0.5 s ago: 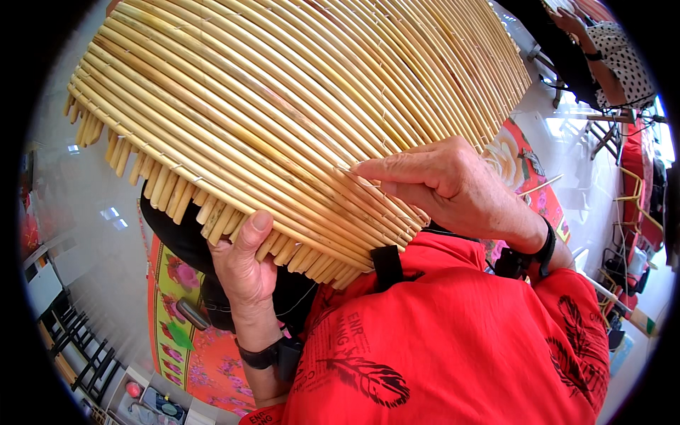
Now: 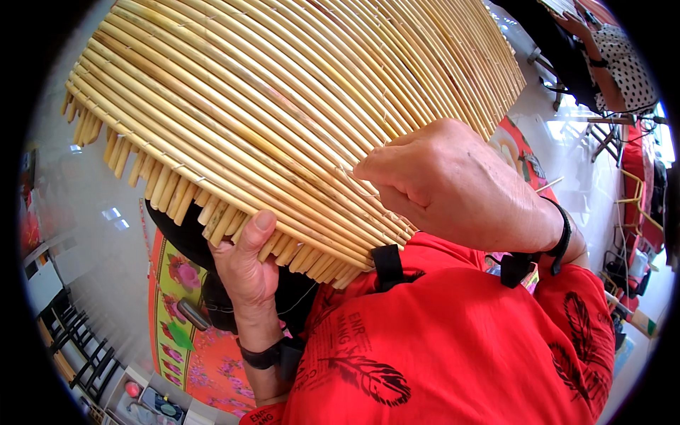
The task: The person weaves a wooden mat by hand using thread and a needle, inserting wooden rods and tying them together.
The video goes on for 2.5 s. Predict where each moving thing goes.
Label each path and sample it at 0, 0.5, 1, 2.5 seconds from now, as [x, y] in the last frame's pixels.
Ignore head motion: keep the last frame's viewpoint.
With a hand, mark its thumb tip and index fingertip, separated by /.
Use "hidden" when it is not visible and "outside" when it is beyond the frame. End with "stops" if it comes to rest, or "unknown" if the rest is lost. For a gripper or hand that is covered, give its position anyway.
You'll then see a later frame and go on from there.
wooden rod mat: [301, 112] [303, 113] [294, 104] [334, 44]
white thread: [348, 174] [354, 195] [361, 185] [342, 142]
left hand: [265, 214]/[230, 178] [260, 215]/[236, 181] [226, 212]/[213, 175] [195, 131]/[193, 101]
right hand: [398, 181]/[381, 176] [377, 193]/[363, 174] [416, 177]/[408, 114] [424, 184]/[404, 160]

